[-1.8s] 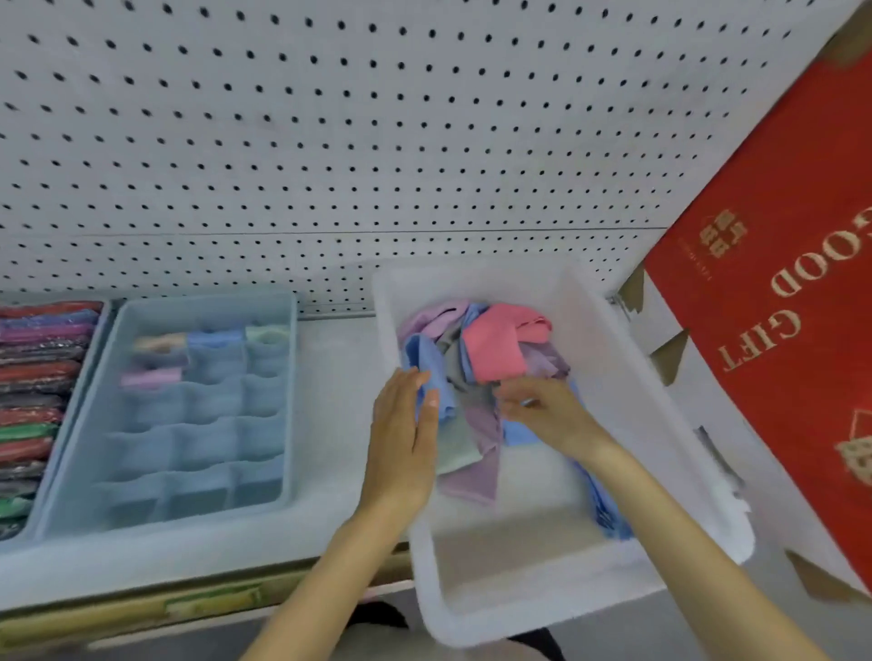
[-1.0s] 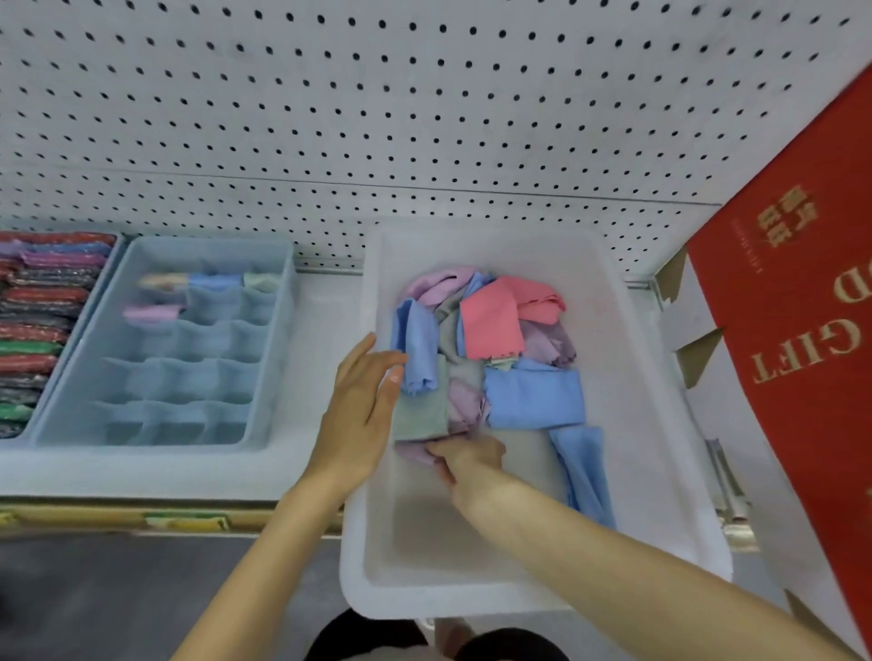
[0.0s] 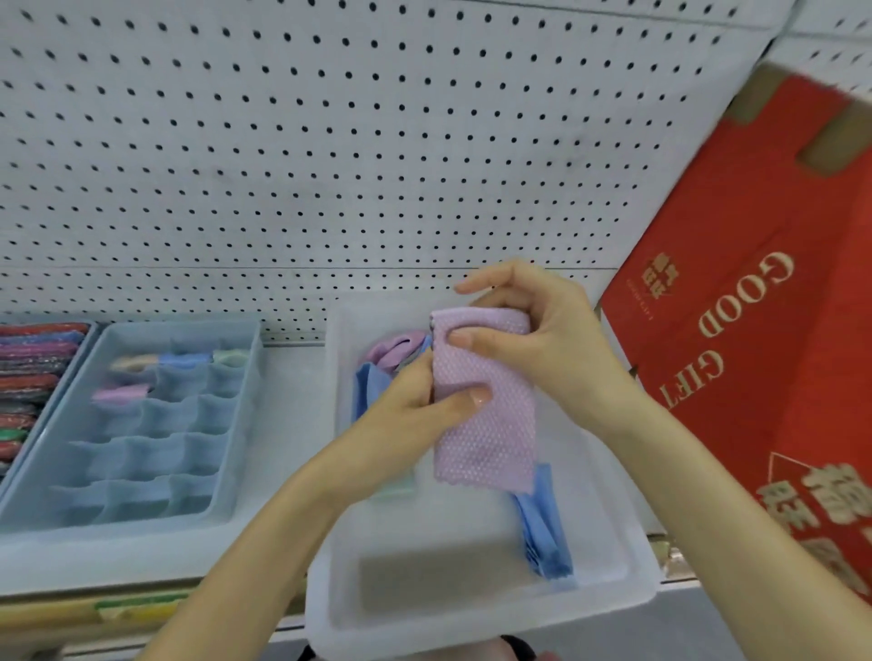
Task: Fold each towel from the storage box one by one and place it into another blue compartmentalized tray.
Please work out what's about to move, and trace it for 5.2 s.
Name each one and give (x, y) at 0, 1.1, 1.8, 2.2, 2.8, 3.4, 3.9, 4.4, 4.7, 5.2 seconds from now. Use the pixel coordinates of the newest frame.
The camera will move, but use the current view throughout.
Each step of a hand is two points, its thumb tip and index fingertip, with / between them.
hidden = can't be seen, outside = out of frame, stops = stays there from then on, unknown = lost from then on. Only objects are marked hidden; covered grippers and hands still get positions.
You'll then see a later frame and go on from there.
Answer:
lilac towel: (484, 402) (441, 406) (221, 447) (146, 358) (169, 389) stops
pale green towel: (398, 487) (398, 487) (398, 487) (398, 487) (398, 487) (398, 487) (398, 487) (426, 457) (465, 418) (487, 436)
left hand: (481, 389)/(497, 354) (434, 426)/(429, 386) (226, 455)/(215, 440) outside/(10, 416) (49, 429)/(80, 437) (136, 406)/(178, 410) (332, 438)/(342, 414) (350, 437)/(351, 417) (463, 416)/(449, 396) (464, 405)/(477, 407)
right hand: (449, 337)/(457, 290) (448, 439)/(442, 380) (229, 455)/(209, 429) (160, 361)/(160, 348) (180, 377)/(173, 383) (251, 345)/(230, 335) (392, 471)/(424, 440) (429, 462)/(427, 451) (479, 452)/(476, 424) (504, 415)/(497, 411)

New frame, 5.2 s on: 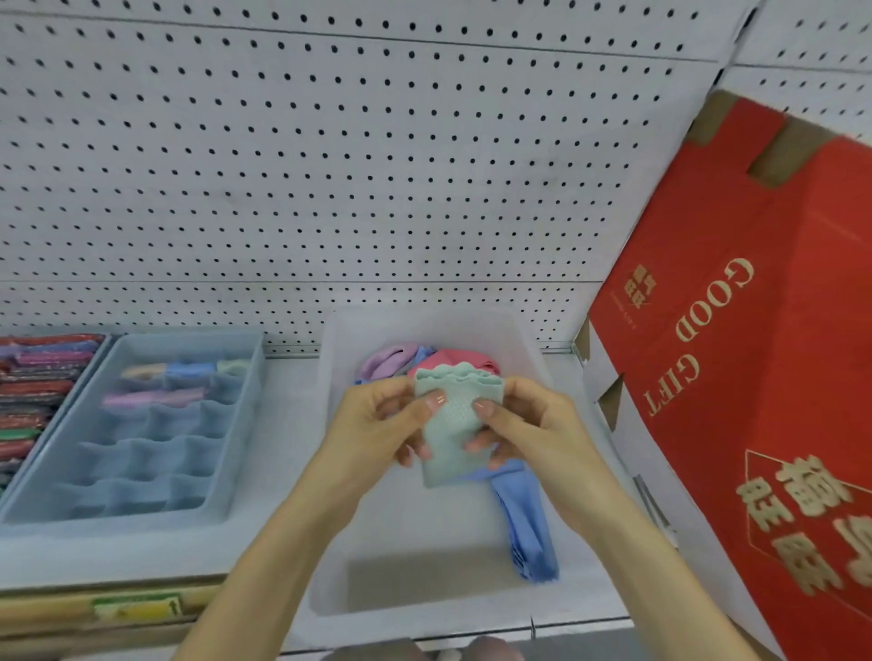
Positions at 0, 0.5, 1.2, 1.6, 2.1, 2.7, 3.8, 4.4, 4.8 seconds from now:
pale green towel: (456, 423) (446, 412) (436, 417) (443, 423) (471, 430) (433, 472) (217, 381) (218, 394) (208, 395)
left hand: (438, 395)/(449, 398) (437, 414)/(432, 435) (440, 439)/(420, 398) (440, 451)/(425, 426) (471, 450)/(455, 401) (402, 473)/(426, 453) (70, 435)/(90, 441) (76, 432)/(89, 452) (69, 433)/(87, 449)
right hand: (474, 405)/(468, 401) (443, 452)/(450, 418) (443, 442)/(451, 443) (444, 444)/(455, 452) (475, 441)/(491, 454) (450, 476)/(443, 458) (230, 376)/(227, 367) (211, 385)/(223, 389) (214, 384)/(210, 397)

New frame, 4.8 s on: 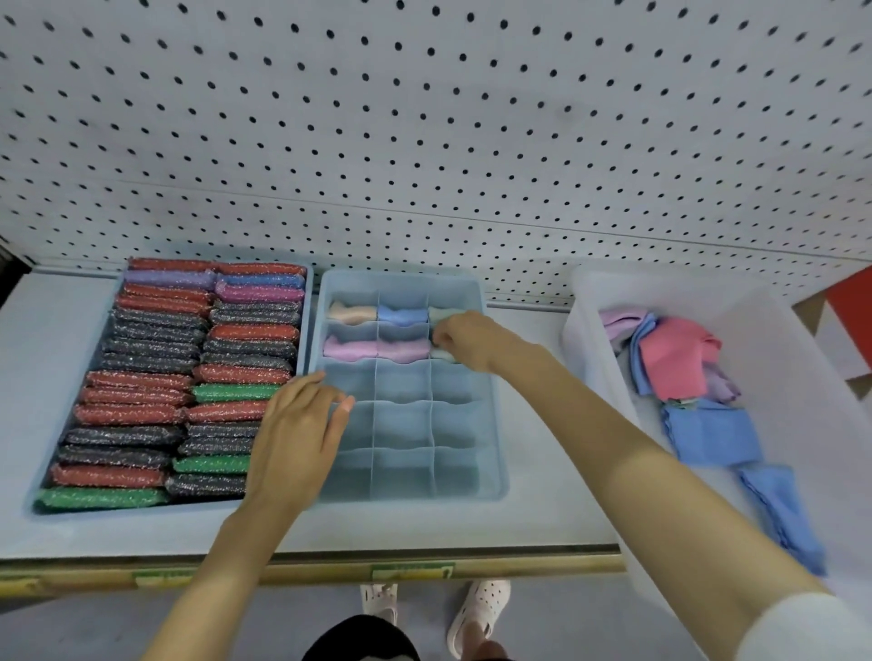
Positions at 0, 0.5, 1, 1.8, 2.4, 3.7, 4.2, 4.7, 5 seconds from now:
blue towel: (782, 511) (782, 511) (796, 532) outside outside outside outside outside outside
left hand: (342, 399)/(338, 409) (684, 444)/(674, 424) (713, 451)/(661, 437) outside outside outside outside outside outside
right hand: (450, 341)/(454, 358) (748, 440)/(734, 424) (765, 488)/(748, 468) outside outside outside outside outside outside

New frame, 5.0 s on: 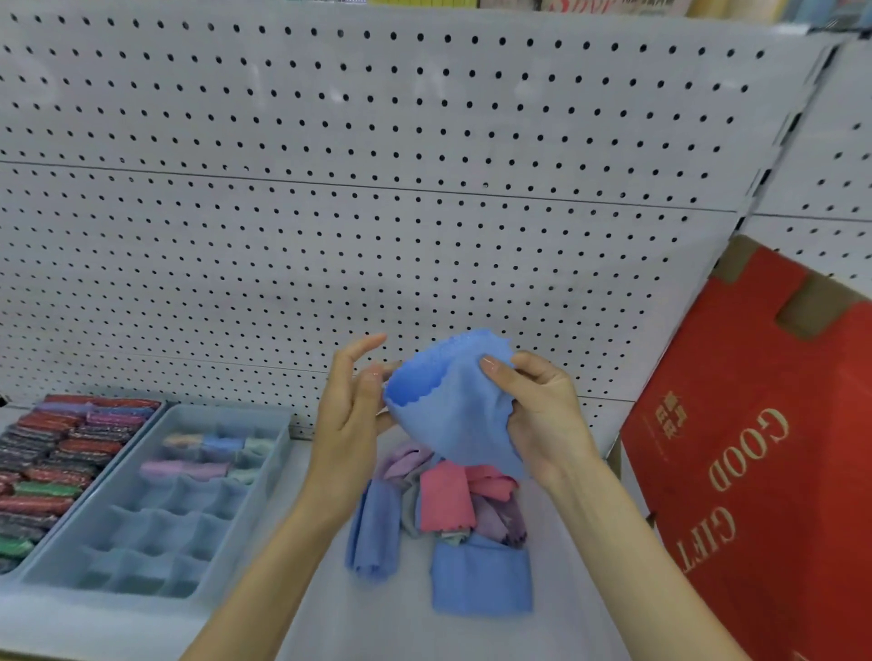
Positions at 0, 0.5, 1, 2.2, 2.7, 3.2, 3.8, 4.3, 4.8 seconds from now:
blue towel: (456, 402) (485, 415) (474, 404) (463, 422) (455, 398) (448, 371) (453, 364) (467, 435) (465, 439)
left hand: (378, 363)/(391, 338) (446, 380)/(424, 396) (439, 365)/(408, 374) (460, 346)/(463, 345) (446, 306)/(472, 319) (449, 300)/(465, 297) (461, 251)/(455, 281) (473, 382)/(484, 391) (450, 413)/(468, 401)
right hand: (482, 364)/(502, 378) (500, 352)/(517, 360) (525, 345)/(534, 360) (469, 356)/(480, 357) (457, 331)/(465, 317) (466, 350)/(493, 308) (433, 359)/(420, 352) (457, 368)/(454, 362) (490, 413)/(473, 399)

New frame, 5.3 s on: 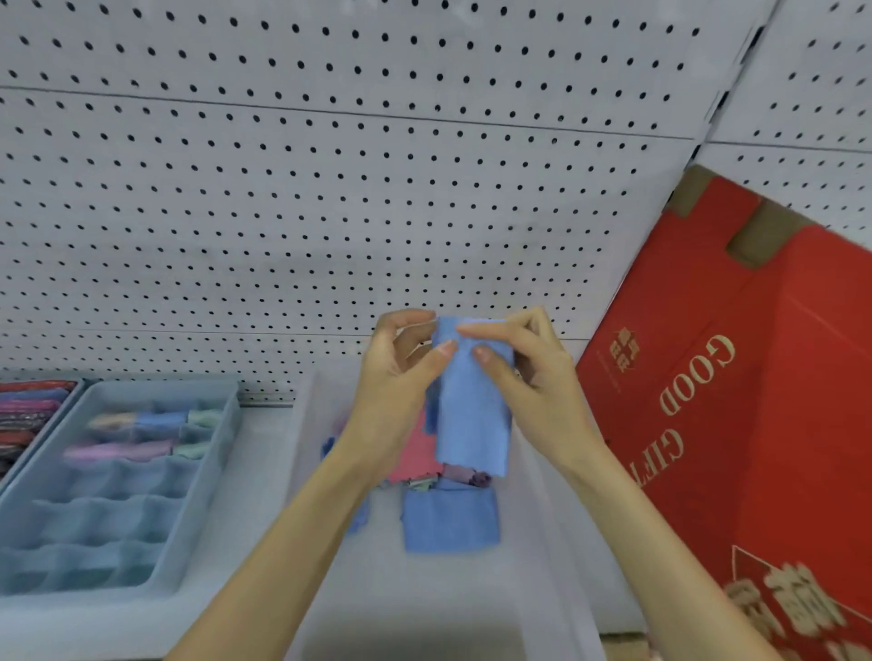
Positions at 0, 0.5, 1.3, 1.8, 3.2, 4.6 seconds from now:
blue towel: (470, 398) (463, 387) (450, 404) (470, 443) (508, 537) (274, 533)
left hand: (455, 343)/(441, 321) (451, 345)/(451, 355) (440, 396)/(411, 365) (464, 456)/(465, 438) (472, 548)/(496, 498) (262, 517)/(262, 514)
right hand: (477, 346)/(461, 322) (470, 330)/(501, 318) (461, 417)/(481, 355) (471, 450)/(469, 431) (520, 500)/(501, 467) (318, 521)/(282, 523)

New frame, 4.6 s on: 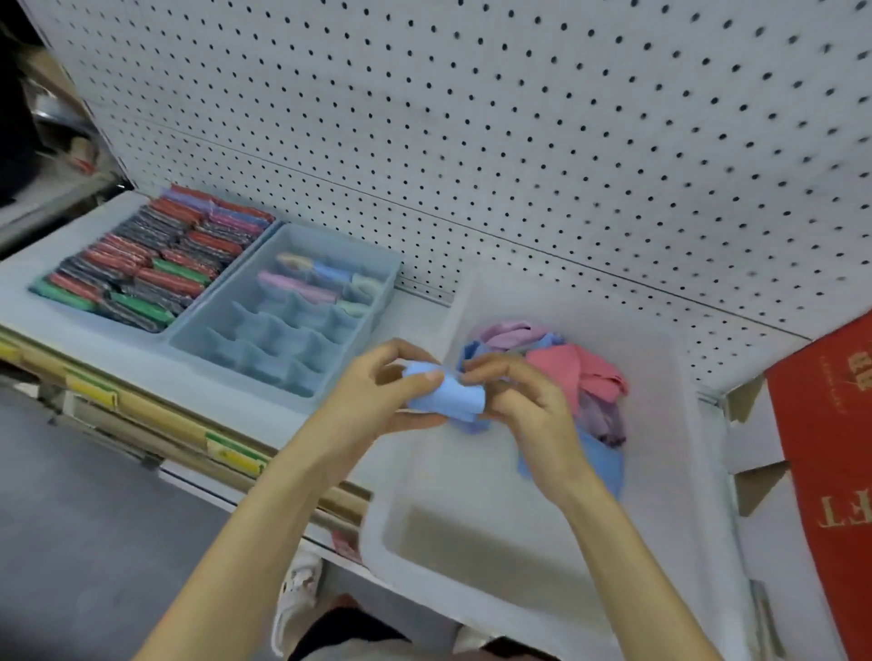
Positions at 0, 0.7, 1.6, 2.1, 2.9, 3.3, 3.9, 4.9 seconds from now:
blue towel: (447, 394) (201, 298) (255, 300) stops
bright pink towel: (572, 373) (572, 373) (572, 373) (572, 373) (563, 373) (596, 389) (668, 322) (654, 347)
left hand: (439, 376)/(436, 373) (183, 284)/(186, 271) (167, 270)/(206, 288) (214, 259)/(250, 280) (467, 360)/(466, 344) (682, 341)/(668, 343) (692, 273)/(730, 229) (677, 329)/(656, 266)
right hand: (486, 401)/(461, 387) (204, 302)/(205, 296) (253, 297)/(262, 302) (286, 264)/(282, 267) (554, 371)/(560, 380) (660, 333)/(646, 317) (724, 263)/(728, 257) (767, 263)/(768, 267)

